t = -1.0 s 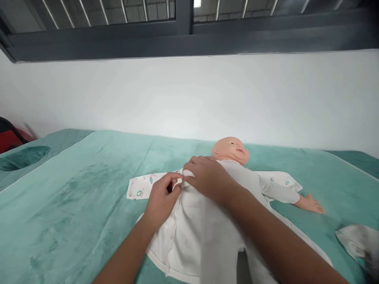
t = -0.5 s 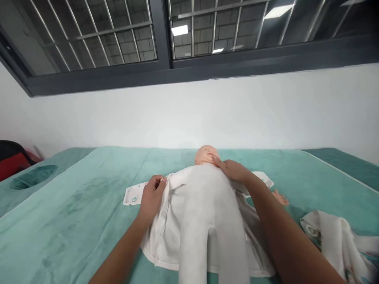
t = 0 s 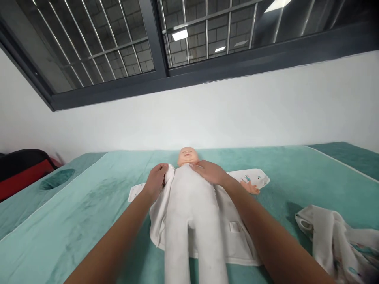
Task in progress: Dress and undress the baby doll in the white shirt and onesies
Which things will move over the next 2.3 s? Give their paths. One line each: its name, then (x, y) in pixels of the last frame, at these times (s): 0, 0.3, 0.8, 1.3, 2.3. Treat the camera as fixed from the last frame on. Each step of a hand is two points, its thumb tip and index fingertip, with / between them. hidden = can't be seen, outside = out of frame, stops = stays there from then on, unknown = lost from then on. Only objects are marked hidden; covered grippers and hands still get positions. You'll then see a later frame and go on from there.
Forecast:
baby doll: (191, 199) (193, 203) (193, 203) (197, 213) (184, 211)
white printed baby shirt: (192, 207) (193, 206) (190, 210) (200, 212) (211, 217)
left hand: (170, 165)/(171, 169) (188, 163)/(192, 165) (181, 213)/(175, 223) (214, 195)/(215, 184) (206, 177)/(211, 174)
right hand: (190, 164)/(194, 169) (191, 163)/(192, 173) (201, 162)/(207, 175) (240, 164)/(241, 179) (236, 164)/(232, 172)

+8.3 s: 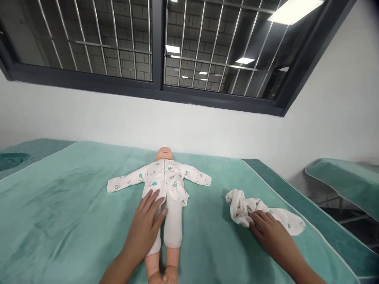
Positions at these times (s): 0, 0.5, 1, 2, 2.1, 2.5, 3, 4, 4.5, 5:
white printed baby pants: (261, 213) (208, 216) (125, 219) (146, 244) (145, 251) (141, 256) (149, 244) outside outside (169, 271)
left hand: (163, 211)/(166, 200) (201, 205)/(201, 183) (120, 162)/(122, 169) (153, 201)/(150, 202) (164, 218)/(158, 211) (156, 207)/(151, 214) (149, 192)/(156, 183) (162, 282)/(171, 257) outside (170, 235)/(169, 230)
right hand: (248, 225)/(247, 224) (206, 172)/(207, 181) (168, 215)/(166, 187) (163, 193)/(163, 199) (165, 184)/(162, 189) (163, 221)/(158, 224) (162, 227)/(155, 222) (179, 283)/(176, 264) (179, 278)/(179, 269) (187, 249)/(181, 232)

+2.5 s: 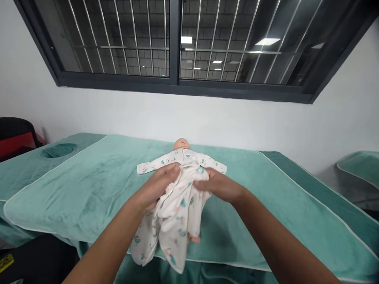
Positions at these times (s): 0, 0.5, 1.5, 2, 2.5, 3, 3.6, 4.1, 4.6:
baby doll: (182, 158) (182, 158) (182, 158) (182, 158) (182, 158) (182, 158) (195, 173) (189, 172) (189, 172)
white printed baby pants: (175, 211) (178, 208) (191, 253) (200, 255) (194, 231) (197, 230) (195, 220) (188, 211) (187, 208)
left hand: (188, 174)/(182, 181) (178, 167)/(182, 163) (190, 233)/(195, 220) (204, 253)/(204, 236) (195, 202)/(193, 200) (205, 191)/(200, 189) (195, 179)/(193, 174) (190, 171)/(189, 171) (185, 180)/(184, 181)
right hand: (193, 185)/(187, 189) (191, 192)/(184, 191) (201, 241)/(197, 229) (203, 233)/(202, 229) (207, 216)/(201, 206) (203, 205)/(193, 207) (204, 207)/(200, 195) (205, 185)/(206, 183) (205, 182)/(202, 178)

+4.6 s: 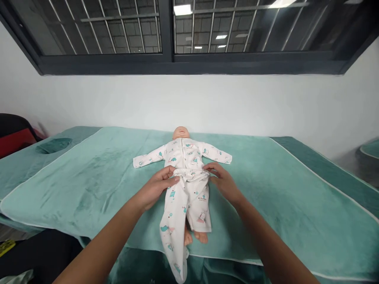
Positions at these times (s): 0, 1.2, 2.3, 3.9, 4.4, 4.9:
baby doll: (185, 164) (185, 164) (185, 164) (184, 161) (188, 148) (189, 152)
white printed baby shirt: (184, 153) (184, 153) (184, 153) (184, 148) (188, 140) (189, 142)
white printed baby pants: (186, 205) (185, 197) (188, 239) (193, 179) stops
left hand: (181, 176)/(181, 176) (177, 165)/(179, 159) (165, 238)/(168, 228) (178, 152)/(174, 146) (181, 141)/(179, 139) (178, 175)/(182, 176)
right hand: (206, 175)/(202, 170) (183, 185)/(176, 178) (181, 214)/(189, 212) unknown

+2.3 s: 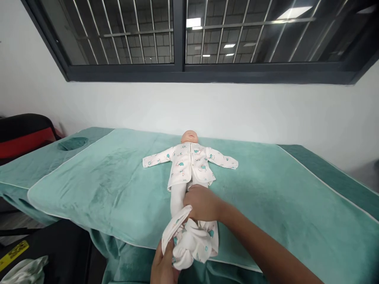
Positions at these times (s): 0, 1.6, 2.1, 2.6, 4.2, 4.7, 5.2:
baby doll: (189, 175) (191, 164) (194, 153) stops
white printed baby shirt: (190, 163) (191, 151) (194, 144) stops
white printed baby pants: (192, 239) (199, 181) (199, 181) (199, 181) (187, 194) (191, 192) (191, 190)
left hand: (171, 235)/(173, 227) (186, 154)/(181, 149) (188, 145)/(186, 143) (185, 176)/(188, 177) (189, 177)/(192, 180) (189, 162)/(188, 169) (187, 155)/(183, 162)

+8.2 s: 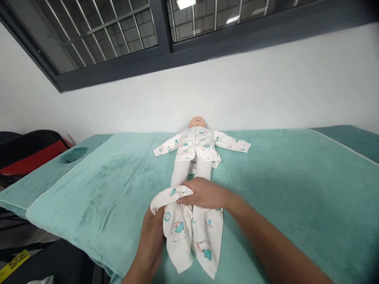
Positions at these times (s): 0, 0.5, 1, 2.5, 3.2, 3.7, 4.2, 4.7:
white printed baby pants: (191, 222) (190, 207) (191, 204) (197, 189) (197, 196) (202, 197) (208, 193) (208, 194)
left hand: (173, 201)/(174, 196) (173, 173)/(172, 171) (178, 168)/(175, 168) (159, 146)/(158, 142) (182, 165)/(181, 166) (175, 147)/(173, 152) (187, 165)/(181, 167) (190, 163)/(191, 165)
right hand: (178, 201)/(180, 202) (184, 175)/(180, 172) (195, 172)/(191, 172) (230, 145)/(234, 149) (201, 179)/(203, 180) (211, 180)/(213, 181) (216, 151)/(216, 151) (206, 155)/(208, 140)

